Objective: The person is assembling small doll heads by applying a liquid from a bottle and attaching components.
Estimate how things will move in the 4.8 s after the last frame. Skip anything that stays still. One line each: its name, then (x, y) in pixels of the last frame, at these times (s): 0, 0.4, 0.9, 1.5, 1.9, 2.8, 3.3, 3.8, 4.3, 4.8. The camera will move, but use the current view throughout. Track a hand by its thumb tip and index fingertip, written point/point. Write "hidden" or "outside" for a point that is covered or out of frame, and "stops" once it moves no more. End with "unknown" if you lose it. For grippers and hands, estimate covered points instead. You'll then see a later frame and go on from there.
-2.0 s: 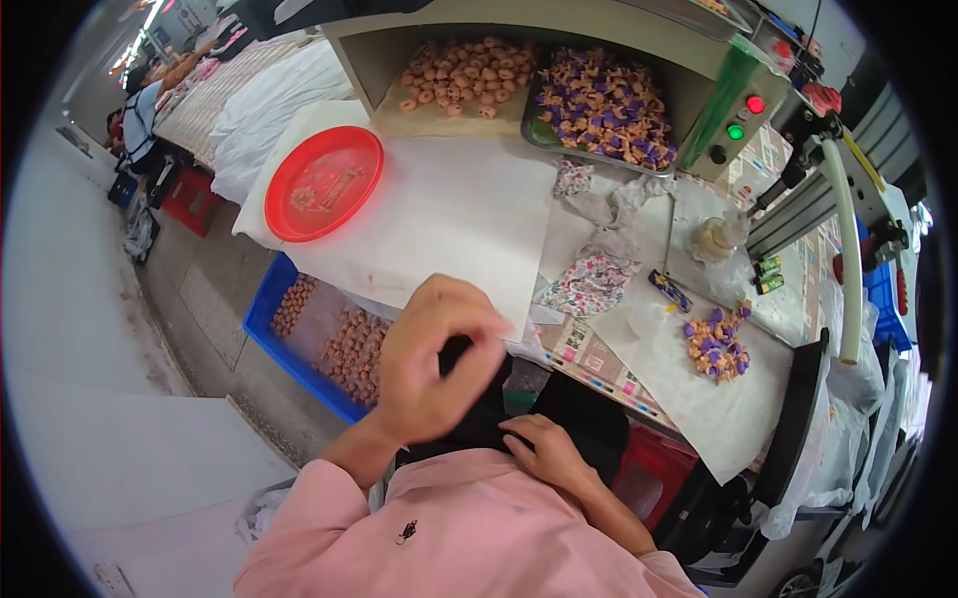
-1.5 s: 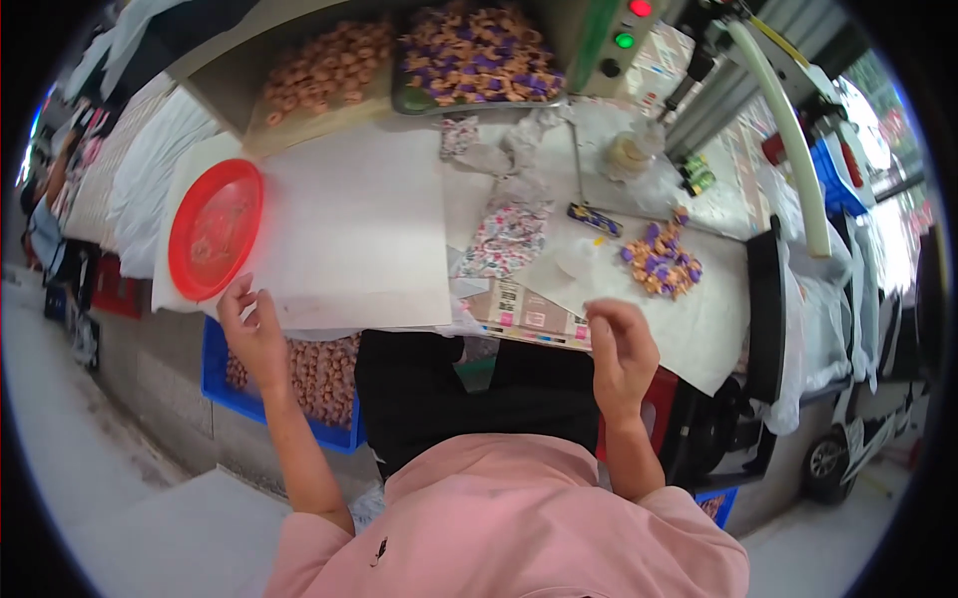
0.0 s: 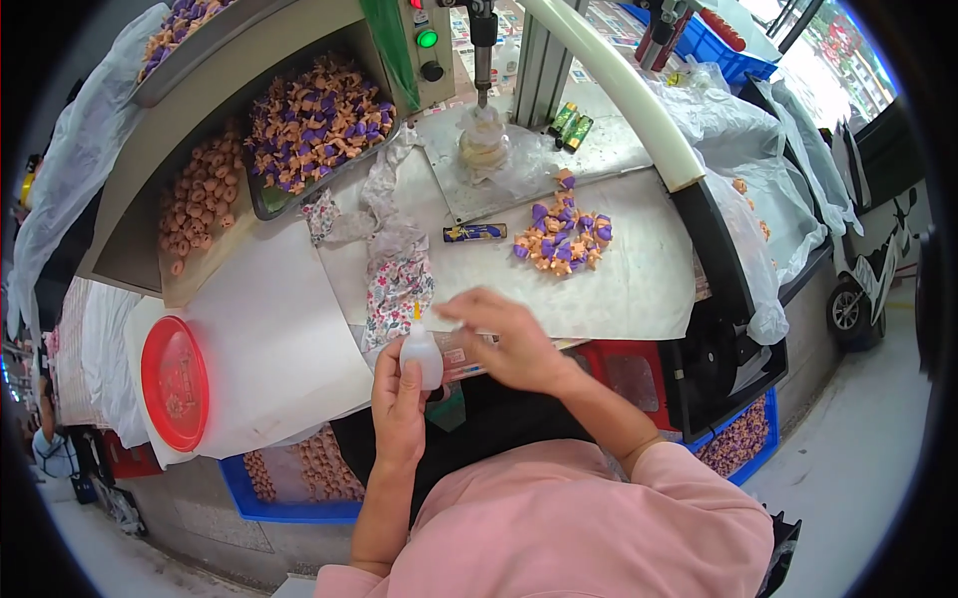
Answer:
white squeeze bottle with yellow nozzle: (421, 356) (421, 411) (369, 427) (333, 385) (283, 404) (214, 436) (319, 417) (312, 455) (279, 486) (282, 473)
bunch of purple and peach doll bodies: (569, 242) (569, 242) (556, 234) (563, 244) (522, 190) hidden hidden hidden hidden hidden
smaller bunch of purple and peach doll bodies: hidden hidden hidden (529, 247) (529, 247) (529, 247) (529, 247) (529, 236) (539, 201) (525, 228)
left hand: (411, 361)/(412, 339) (417, 410)/(424, 391) (381, 421)/(390, 397) (356, 377)/(349, 344) (316, 395)/(312, 363) (259, 438)/(258, 408) (341, 424)/(337, 390) (345, 453)/(334, 418) (325, 459)/(322, 419) (326, 447)/(324, 404)
right hand: (465, 332)/(446, 301) (477, 258)/(470, 232) (492, 260)/(493, 212) (551, 256)/(544, 225) (495, 191)/(483, 159) (224, 188)/(207, 169) (533, 272)/(537, 195) (504, 243)/(501, 222) (511, 211)/(510, 196) (482, 297)/(465, 258)

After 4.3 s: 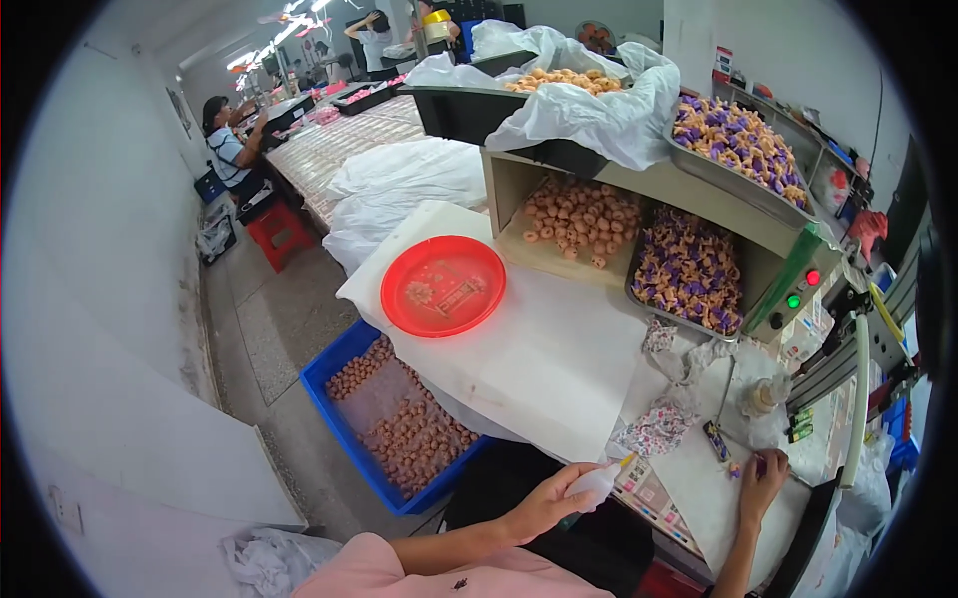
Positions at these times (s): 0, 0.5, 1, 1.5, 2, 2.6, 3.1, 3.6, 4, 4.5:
white squeeze bottle with yellow nozzle: (594, 484) (601, 480) (609, 479) (613, 482) (593, 488) (599, 483) (593, 467) (562, 451) (580, 466) (580, 475)
smaller bunch of purple and peach doll bodies: (753, 466) (737, 475) (747, 473) (737, 474) (727, 476) (713, 488) (735, 299) hidden hidden hidden
left hand: (595, 493)/(605, 471) (601, 487)/(614, 465) (610, 486)/(620, 464) (611, 492)/(621, 469) (592, 497)/(597, 476) (601, 491)/(609, 469) (592, 474)/(597, 452) (561, 459)/(567, 439) (581, 475)/(584, 451) (578, 482)/(584, 461)
right hand: (759, 461)/(765, 454) (716, 492)/(734, 466) (741, 472)/(748, 460) (776, 482)/(777, 482) (737, 461)/(746, 454) (714, 478)/(722, 469) (723, 292)/(732, 282) (710, 260)/(718, 235) (748, 296)/(750, 292) (778, 318)/(777, 316)

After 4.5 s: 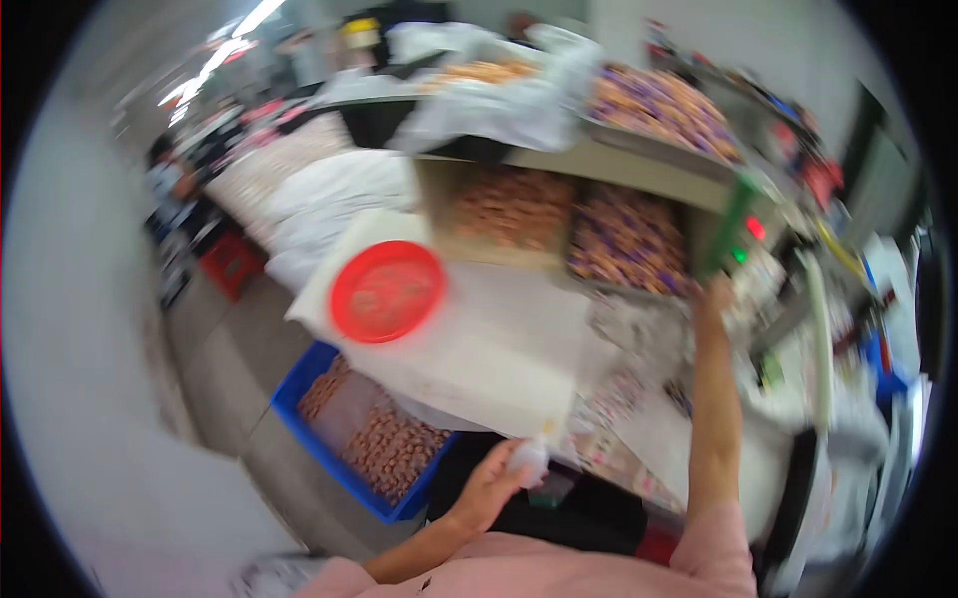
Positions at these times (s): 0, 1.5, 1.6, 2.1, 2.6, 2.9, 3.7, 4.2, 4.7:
white squeeze bottle with yellow nozzle: (528, 459) (565, 481) (581, 487) (587, 498) (633, 547) (636, 556) (644, 561) stops
dark blue patterned lighter: (678, 398) (678, 398) (676, 399) (693, 438) (672, 543) (673, 551) (679, 557) stops
left hand: (527, 466)/(530, 444) (566, 489)/(568, 467) (582, 494)/(584, 473) (590, 505)/(592, 485) (637, 553)/(640, 538) (642, 562)/(644, 550) (650, 566)/(650, 555) stops
right hand: (714, 268)/(713, 266) (689, 423)/(695, 404) (677, 418)/(685, 398) (684, 445)/(685, 435) (681, 534)/(658, 550) (683, 542)/(660, 557) (689, 548)/(665, 562) stops

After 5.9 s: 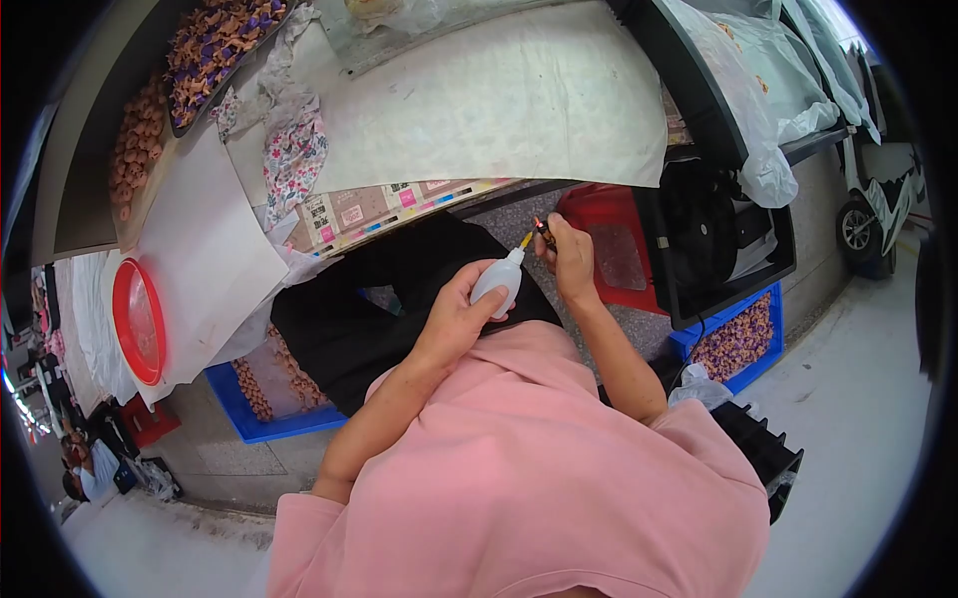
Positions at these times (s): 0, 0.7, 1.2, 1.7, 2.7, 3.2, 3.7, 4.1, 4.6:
white squeeze bottle with yellow nozzle: (498, 283) (505, 279) (509, 277) (514, 273) hidden hidden hidden (505, 264) (335, 280)
dark blue patterned lighter: (546, 236) (546, 241) (551, 238) (553, 235) (553, 235) (553, 235) (557, 233) (564, 226) (512, 52)
right hand: (555, 217)/(542, 255) (552, 220)/(540, 255) (562, 216)/(549, 253) (565, 214)/(552, 250) (568, 213)/(554, 249) (567, 213)/(555, 248) (572, 211)/(560, 248) (566, 207)/(552, 232) (447, 74)/(433, 16)

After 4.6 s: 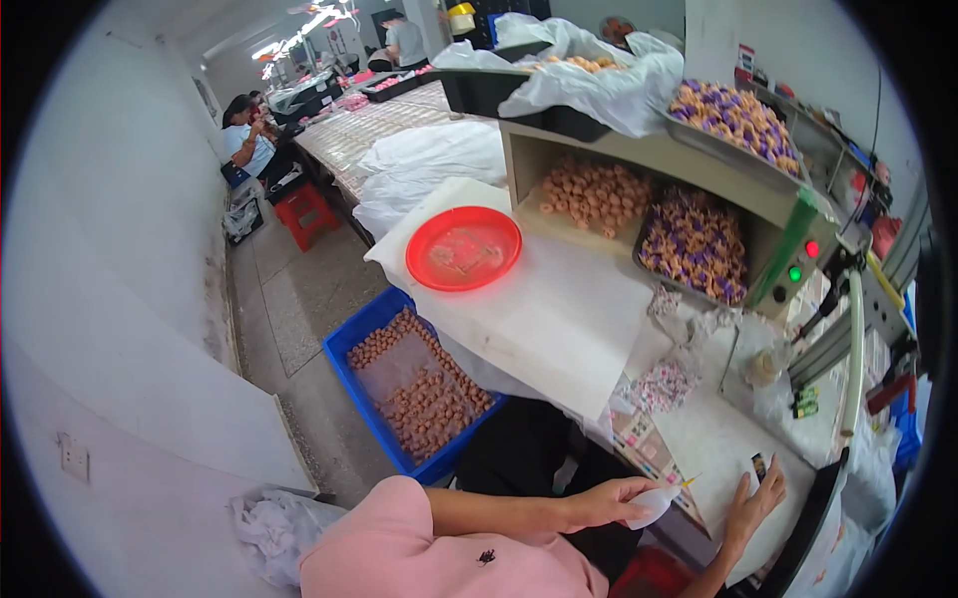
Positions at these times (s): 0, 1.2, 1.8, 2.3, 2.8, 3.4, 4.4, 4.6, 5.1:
white squeeze bottle with yellow nozzle: (653, 504) (693, 395) (700, 398) (715, 394) (717, 387) (710, 383) (728, 405) stops
left hand: (650, 516)/(666, 497) (618, 336)/(623, 315) (619, 250)/(610, 222) (629, 221)/(617, 198) (645, 214)/(634, 193) (632, 198)/(627, 188) (771, 323)/(773, 321) (760, 326)/(762, 322) (696, 276)/(696, 271)
right hand: (753, 479)/(778, 456) (691, 393)/(686, 392) (699, 395)/(694, 392) (712, 393)/(709, 389) (711, 386)/(711, 382) (705, 379)/(703, 378) (727, 402)/(720, 400) (728, 403)/(721, 402) (723, 397)/(716, 395)

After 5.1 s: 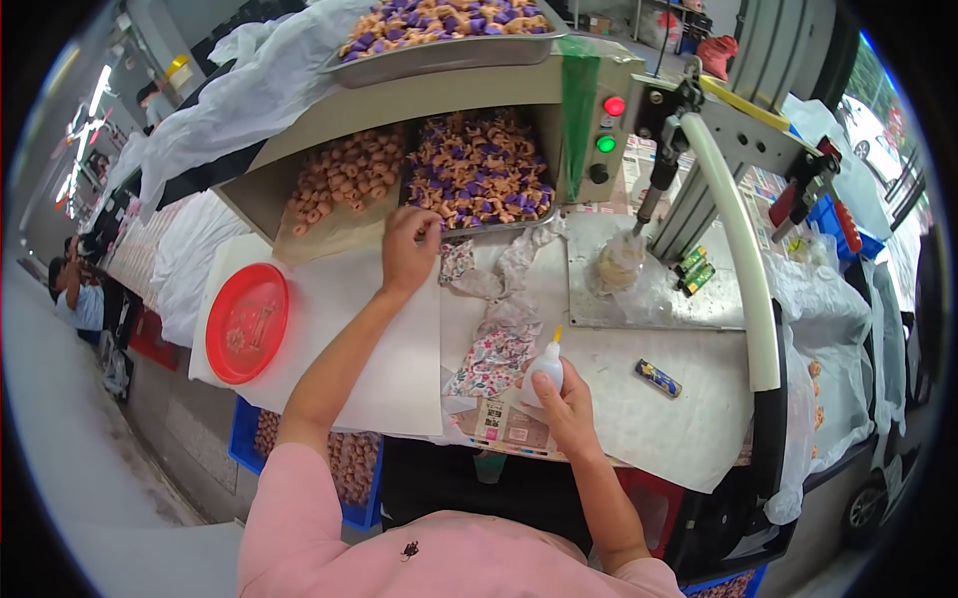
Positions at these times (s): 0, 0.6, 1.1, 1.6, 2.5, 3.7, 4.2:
white squeeze bottle with yellow nozzle: (543, 375) (513, 365) (503, 349) (483, 364) (475, 392) (521, 416) (524, 417)
handful of peach doll heads: hidden hidden hidden (332, 247) (403, 413) (461, 398) (465, 399)
left hand: (435, 225)/(434, 219) (346, 173)/(331, 156) (351, 175)/(346, 156) (322, 227)/(328, 218) (395, 394)/(415, 380) (454, 394)/(468, 376) (457, 395)/(472, 377)
right hand: (536, 375)/(531, 367) (506, 363)/(504, 357) (494, 349)/(495, 344) (476, 364)/(477, 359) (469, 390)/(474, 371) (499, 422)/(526, 403) (500, 425)/(528, 405)

